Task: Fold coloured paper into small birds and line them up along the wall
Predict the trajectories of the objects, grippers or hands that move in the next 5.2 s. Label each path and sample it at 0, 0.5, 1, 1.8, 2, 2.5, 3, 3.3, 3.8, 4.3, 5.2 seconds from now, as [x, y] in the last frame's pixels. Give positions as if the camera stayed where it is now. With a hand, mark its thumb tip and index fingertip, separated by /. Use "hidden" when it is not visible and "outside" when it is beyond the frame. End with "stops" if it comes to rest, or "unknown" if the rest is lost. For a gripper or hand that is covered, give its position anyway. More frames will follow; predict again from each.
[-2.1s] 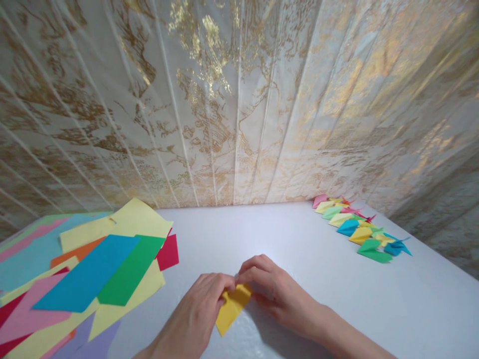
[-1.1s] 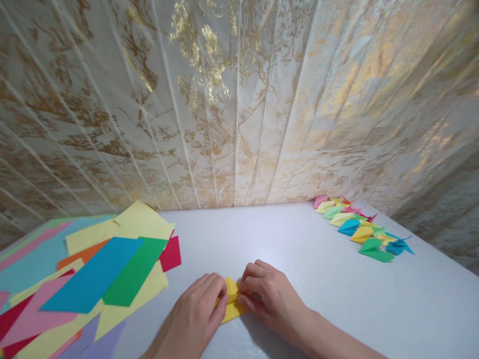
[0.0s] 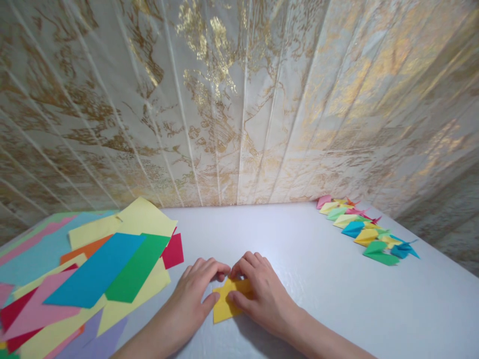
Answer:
yellow folded paper: [231, 299] [230, 301] [234, 299] [234, 311] [236, 296] [237, 285] [236, 284] [236, 283] stops
left hand: [211, 298]/[229, 280] [212, 297]/[228, 292] [211, 298]/[241, 281] [219, 295]/[224, 300] [207, 304]/[225, 298] [226, 286]/[224, 299] [224, 281]/[223, 293] [223, 281]/[224, 292] [225, 281]/[230, 288] [226, 285]/[230, 290] [217, 295]/[230, 291]
right hand: [236, 293]/[232, 283] [243, 294]/[231, 281] [272, 290]/[252, 277] [244, 301]/[242, 304] [248, 293]/[244, 302] [248, 279]/[241, 283] [246, 276]/[240, 281] [246, 275]/[240, 280] [246, 278]/[238, 281] [242, 289]/[236, 284] [264, 276]/[244, 276]

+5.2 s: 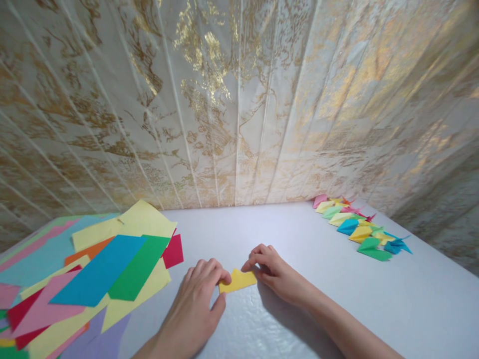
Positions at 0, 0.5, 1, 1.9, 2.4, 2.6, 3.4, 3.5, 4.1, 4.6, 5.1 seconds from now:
yellow folded paper: [238, 281] [237, 279] [237, 279] [236, 277] [237, 284] [238, 287] [232, 278] [234, 276] [236, 274] [240, 278] [243, 269]
left hand: [216, 292]/[229, 288] [221, 284]/[226, 295] [231, 287]/[239, 295] [229, 276]/[226, 274] [224, 279]/[229, 288] [224, 282]/[232, 290] [229, 269]/[236, 280] [230, 270]/[235, 286] [232, 274]/[236, 286] [237, 281]/[241, 290] [229, 277]/[235, 277]
right hand: [262, 274]/[242, 273] [239, 293]/[234, 281] [238, 280]/[237, 284] [248, 278]/[234, 275] [241, 277]/[243, 279] [242, 270]/[242, 272] [244, 282]/[238, 283] [236, 291]/[234, 292] [241, 277]/[243, 278] [245, 273]/[245, 273] [250, 272]/[245, 278]

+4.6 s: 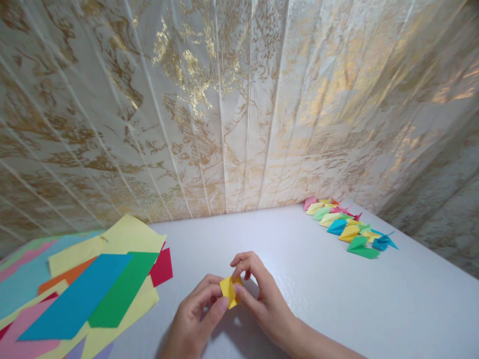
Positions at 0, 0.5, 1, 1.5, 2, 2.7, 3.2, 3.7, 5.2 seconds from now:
yellow folded paper: [231, 291] [233, 282] [232, 301] [221, 295] [223, 288] [228, 292] [227, 286] [228, 290] [231, 302]
left hand: [227, 295]/[233, 304] [219, 292]/[226, 291] [226, 284]/[230, 291] [221, 280]/[221, 291] [219, 283]/[220, 290] [224, 287]/[227, 288] [228, 288]/[224, 280] [228, 290]/[226, 298] [219, 335]/[232, 310]
right hand: [236, 285]/[236, 286] [241, 284]/[235, 291] [245, 285]/[232, 302] [221, 314]/[220, 307] [233, 296]/[230, 300] [235, 291]/[233, 295] [236, 277]/[239, 273] [227, 284]/[231, 292] [248, 311]/[233, 315]

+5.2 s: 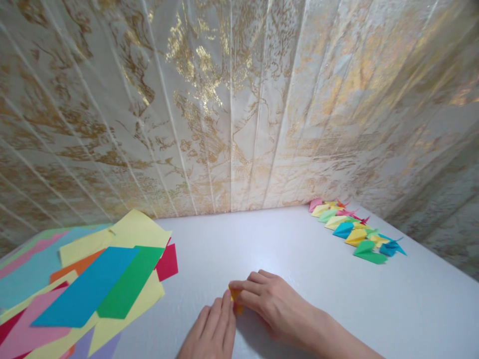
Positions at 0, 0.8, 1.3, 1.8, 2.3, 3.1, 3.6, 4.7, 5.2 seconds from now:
yellow folded paper: [236, 299] [234, 297] [236, 297] [236, 298] [236, 299] [235, 300] [235, 299] [237, 289] [235, 291]
left hand: [223, 331]/[236, 308] [220, 299]/[227, 310] [223, 296]/[221, 304] [223, 292]/[222, 303] [221, 292]/[221, 303] [219, 297]/[232, 285] [218, 301]/[233, 291] [229, 294]/[228, 304] [223, 292]/[224, 301]
right hand: [253, 309]/[238, 313] [246, 302]/[237, 313] [242, 284]/[241, 290] [239, 287]/[242, 292] [243, 292]/[244, 295] [239, 294]/[240, 287] [250, 293]/[241, 286] [242, 287]/[246, 289] [243, 288]/[244, 293]

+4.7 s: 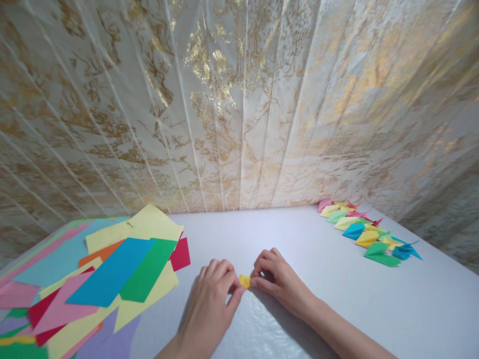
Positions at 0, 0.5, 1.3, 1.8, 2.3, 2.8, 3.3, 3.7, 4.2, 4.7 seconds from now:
left hand: [237, 287]/[236, 296] [231, 284]/[233, 293] [232, 286]/[241, 283] [224, 292]/[241, 284] [231, 291]/[242, 282] [237, 282]/[243, 278] [236, 290]/[244, 286] [242, 281]/[239, 276] [241, 278]/[240, 283] [248, 283]/[244, 292]
right hand: [250, 280]/[254, 283] [250, 282]/[251, 286] [246, 284]/[250, 281] [264, 280]/[254, 278] [246, 285]/[242, 290] [247, 283]/[240, 282] [245, 282]/[245, 284] [253, 285]/[245, 279] [246, 279]/[243, 284] [245, 279]/[251, 284]

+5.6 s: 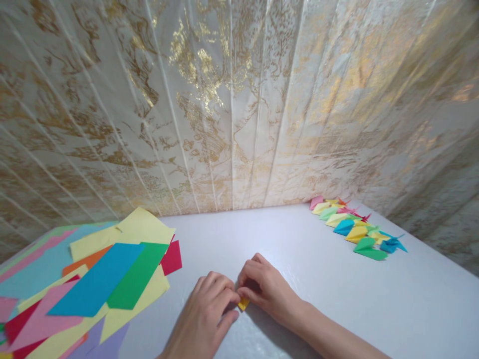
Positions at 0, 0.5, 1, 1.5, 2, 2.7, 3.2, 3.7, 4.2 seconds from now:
left hand: [230, 308]/[236, 309] [238, 301]/[239, 306] [236, 293]/[234, 300] [233, 290]/[234, 298] [238, 302]/[236, 300] [238, 292]/[234, 299] [232, 292]/[234, 296] [227, 296]/[239, 287] [227, 297]/[238, 294]
right hand: [244, 292]/[241, 293] [256, 297]/[247, 303] [253, 291]/[247, 295] [254, 292]/[249, 293] [254, 301]/[248, 295] [251, 291]/[246, 293] [252, 292]/[246, 291] [256, 291]/[247, 289] [243, 302]/[244, 293]

